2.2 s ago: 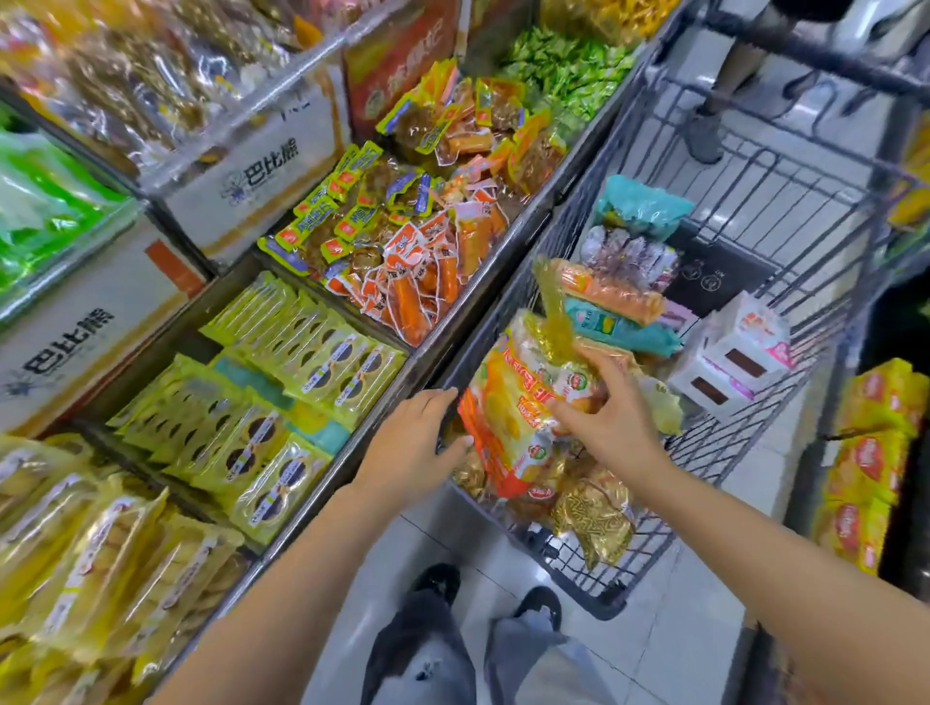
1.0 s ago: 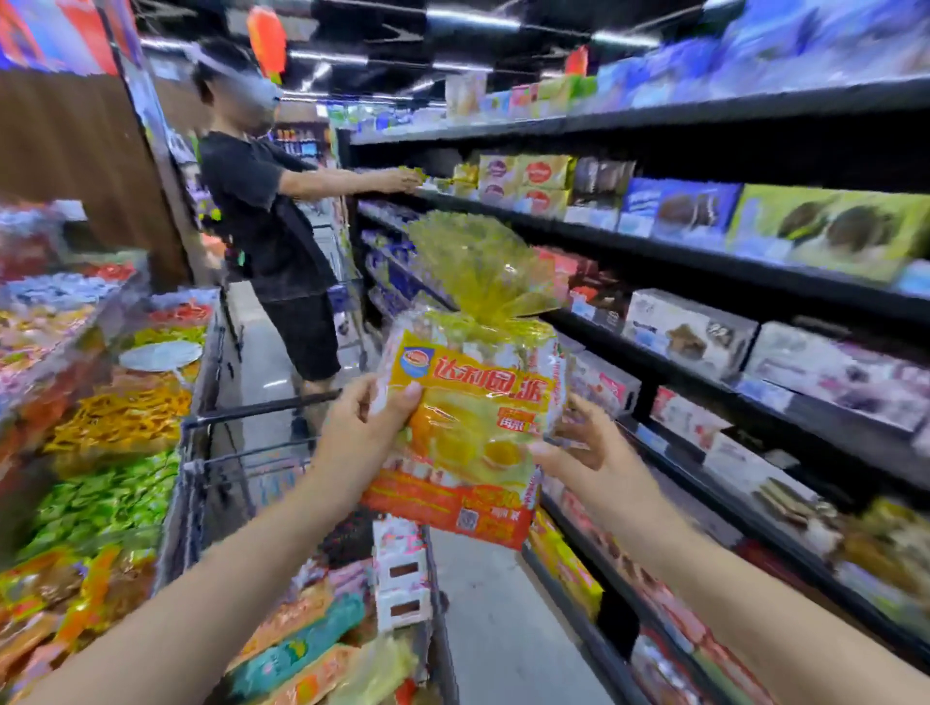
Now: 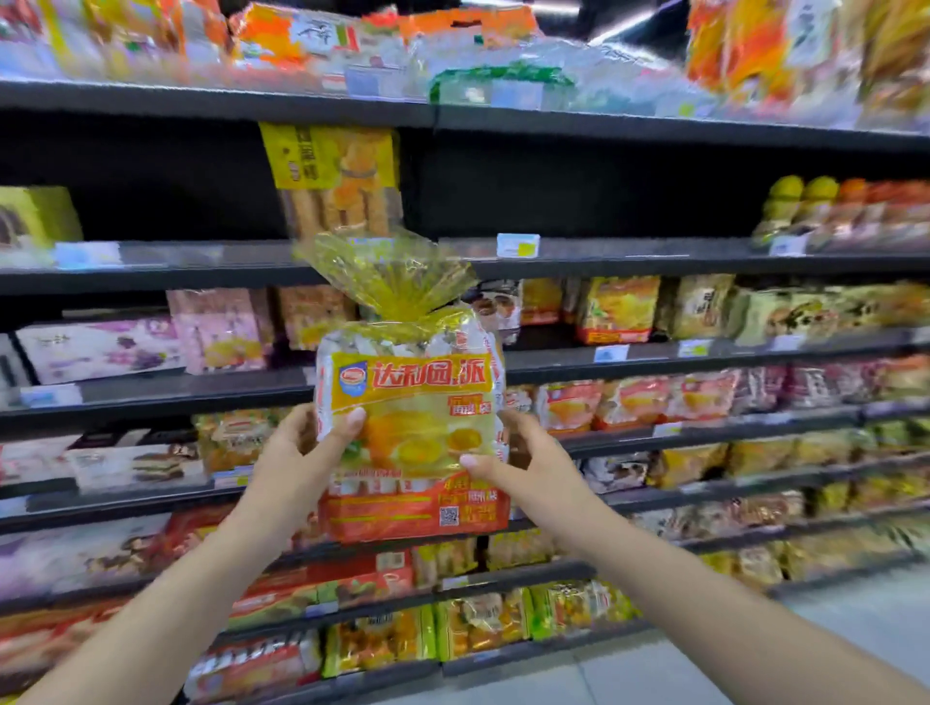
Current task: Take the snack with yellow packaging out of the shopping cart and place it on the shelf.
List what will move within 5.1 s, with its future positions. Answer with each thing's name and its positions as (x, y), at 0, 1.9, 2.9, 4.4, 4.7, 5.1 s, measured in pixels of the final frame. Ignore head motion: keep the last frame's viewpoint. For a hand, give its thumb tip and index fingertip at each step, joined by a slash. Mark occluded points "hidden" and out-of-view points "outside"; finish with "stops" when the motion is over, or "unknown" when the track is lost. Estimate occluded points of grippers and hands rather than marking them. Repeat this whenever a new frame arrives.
yellow and orange bag of pie cakes: (411, 422) (550, 304) (552, 305) (574, 310) stops
left hand: (356, 413)/(353, 408) (528, 330)/(512, 321) (536, 322)/(530, 321) (551, 325)/(531, 298) (538, 325)/(530, 294) (537, 323)/(528, 292)
right hand: (458, 451)/(488, 401) (584, 327)/(582, 294) (574, 316)/(576, 292) (586, 325)/(600, 287) (576, 327)/(583, 293) (614, 324)/(636, 296)

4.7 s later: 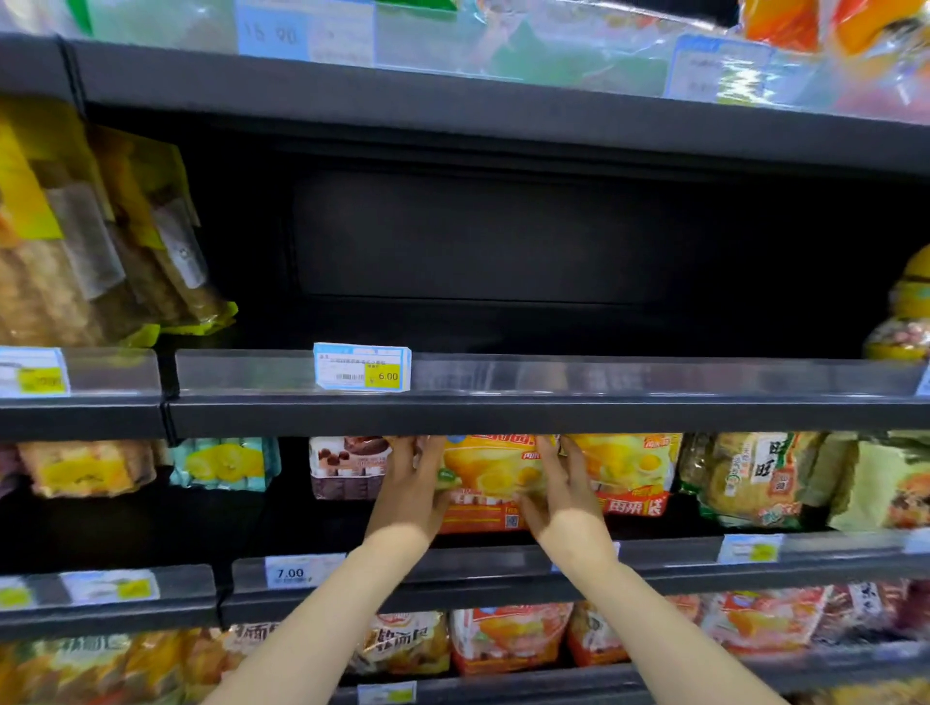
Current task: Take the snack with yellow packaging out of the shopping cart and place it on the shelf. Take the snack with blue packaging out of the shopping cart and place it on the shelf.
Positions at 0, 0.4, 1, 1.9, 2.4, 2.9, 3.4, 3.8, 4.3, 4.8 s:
yellow and orange bag of pie cakes: (487, 480) (494, 479) (505, 474) (462, 501) stops
left hand: (448, 484)/(440, 425) (447, 480)/(437, 421) (457, 481)/(439, 430) outside unknown
right hand: (520, 492)/(535, 430) (594, 486)/(637, 435) (610, 502)/(630, 441) outside unknown

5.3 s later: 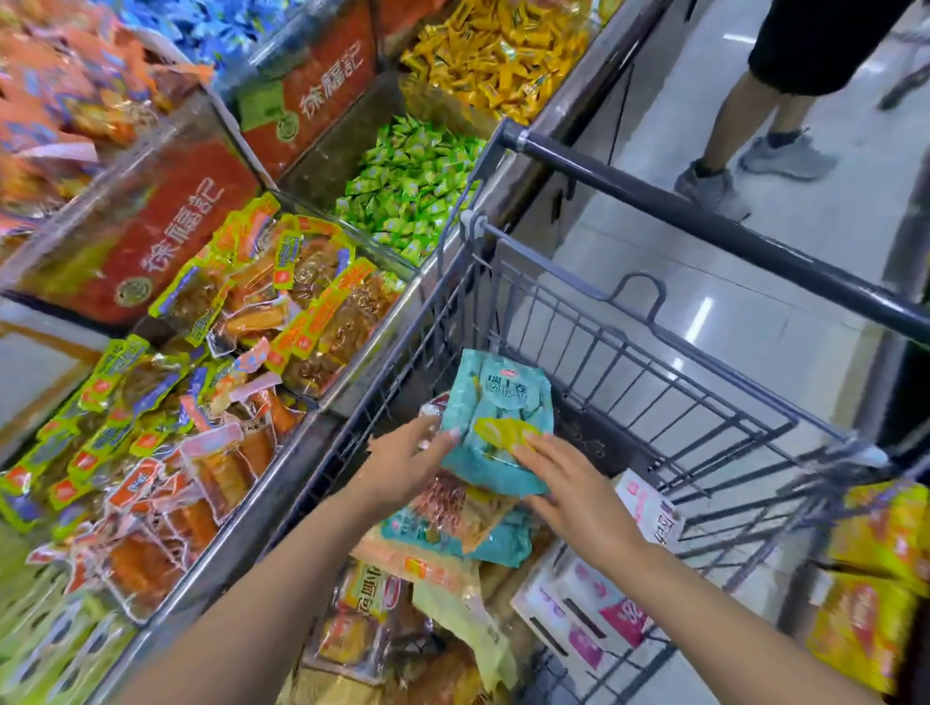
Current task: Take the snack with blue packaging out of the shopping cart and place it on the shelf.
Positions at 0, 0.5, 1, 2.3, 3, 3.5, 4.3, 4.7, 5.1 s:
teal blue Swiss roll pack: (497, 422) (500, 429) (438, 607) hidden hidden hidden hidden hidden hidden
left hand: (460, 430)/(443, 415) (475, 470)/(466, 432) (378, 702)/(386, 585) unknown
right hand: (523, 508)/(516, 447) (531, 495)/(542, 456) (457, 674)/(495, 612) unknown

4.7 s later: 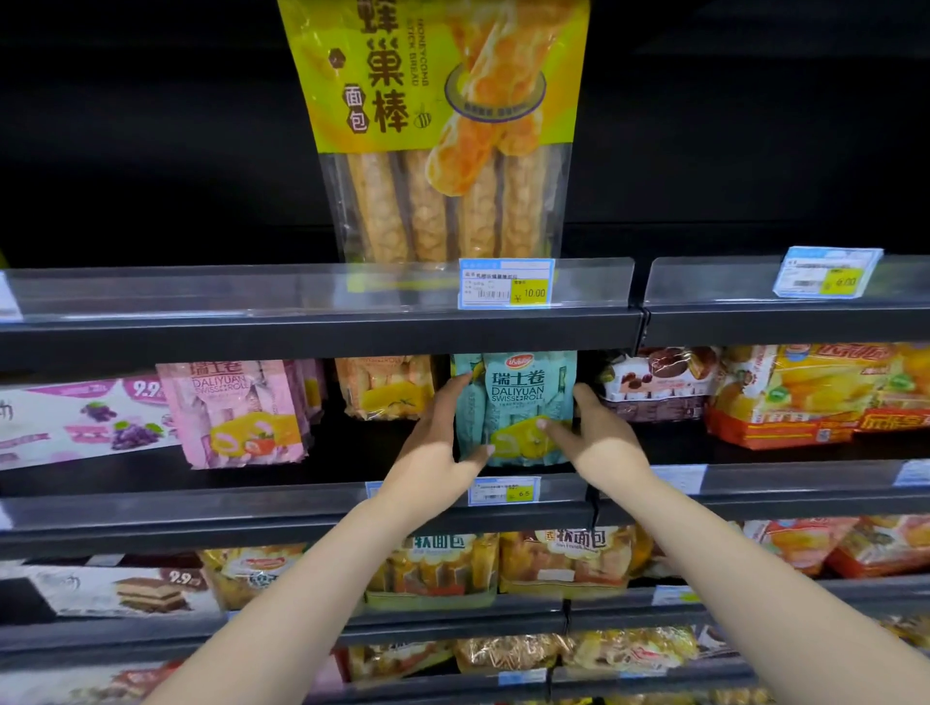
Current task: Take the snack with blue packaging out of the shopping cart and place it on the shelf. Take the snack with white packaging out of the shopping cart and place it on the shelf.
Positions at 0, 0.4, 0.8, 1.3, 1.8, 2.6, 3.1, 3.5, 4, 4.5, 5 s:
teal blue Swiss roll pack: (514, 407) (510, 402) (533, 400) (533, 400) hidden hidden hidden hidden hidden hidden hidden
left hand: (493, 443)/(470, 372) (484, 430)/(470, 355) (494, 470)/(469, 410) outside unknown
right hand: (537, 416)/(565, 391) (538, 404)/(563, 369) (596, 462)/(590, 405) outside/(517, 667) unknown

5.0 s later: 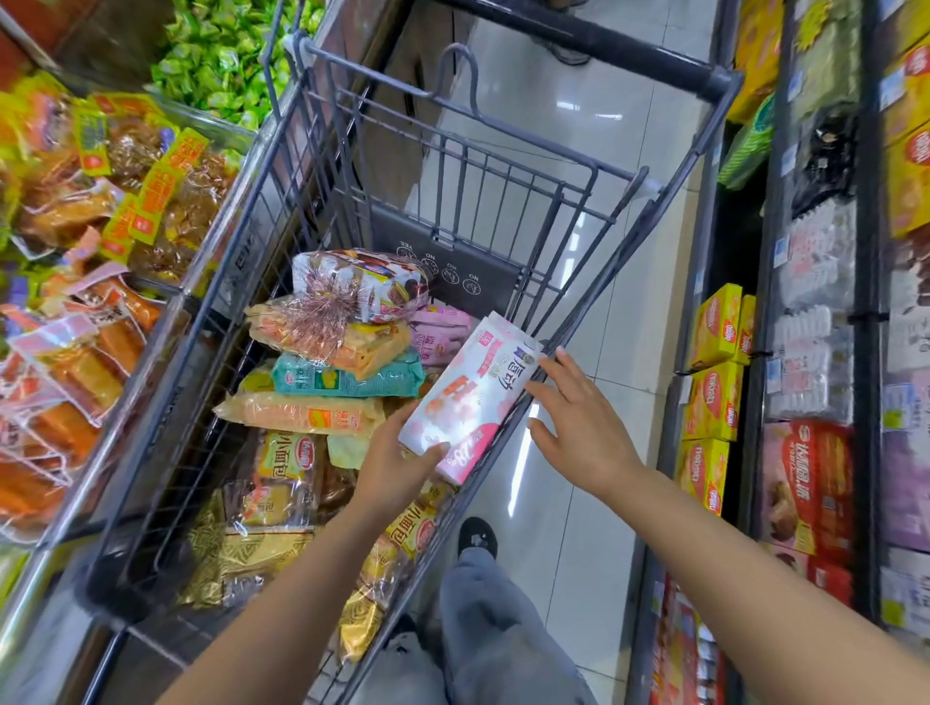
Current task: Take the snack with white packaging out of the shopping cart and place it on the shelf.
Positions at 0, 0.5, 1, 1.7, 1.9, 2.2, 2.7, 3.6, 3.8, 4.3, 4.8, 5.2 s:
white strawberry cake box with pink corner: (469, 398) (441, 394) (430, 438) hidden hidden hidden outside outside outside outside outside outside
left hand: (447, 443)/(427, 409) (411, 463)/(385, 436) (341, 624)/(312, 559) unknown
right hand: (531, 417)/(526, 381) (479, 451)/(498, 404) (398, 618)/(475, 514) unknown

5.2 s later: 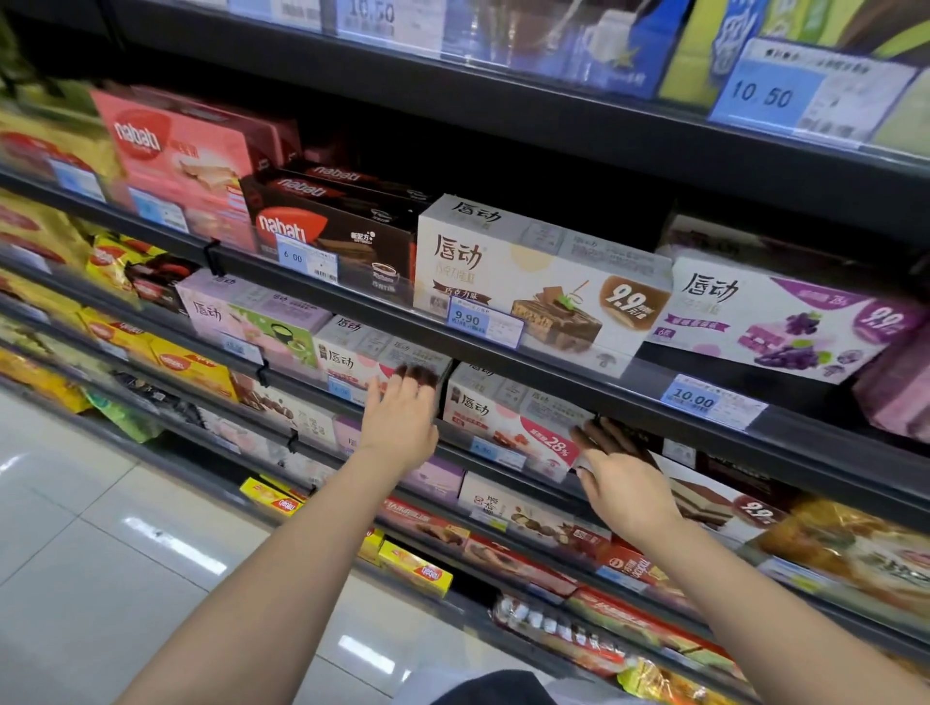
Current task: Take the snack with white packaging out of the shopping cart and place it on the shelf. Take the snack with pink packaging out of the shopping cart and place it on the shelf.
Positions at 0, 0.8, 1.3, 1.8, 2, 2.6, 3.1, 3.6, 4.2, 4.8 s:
left hand: (434, 417)/(429, 394) (476, 433)/(474, 407) (513, 470)/(506, 420) outside/(448, 669) outside outside outside outside outside unknown
right hand: (578, 459)/(572, 420) (623, 486)/(617, 442) (643, 513)/(626, 455) (582, 672)/(534, 620) outside outside outside outside outside outside

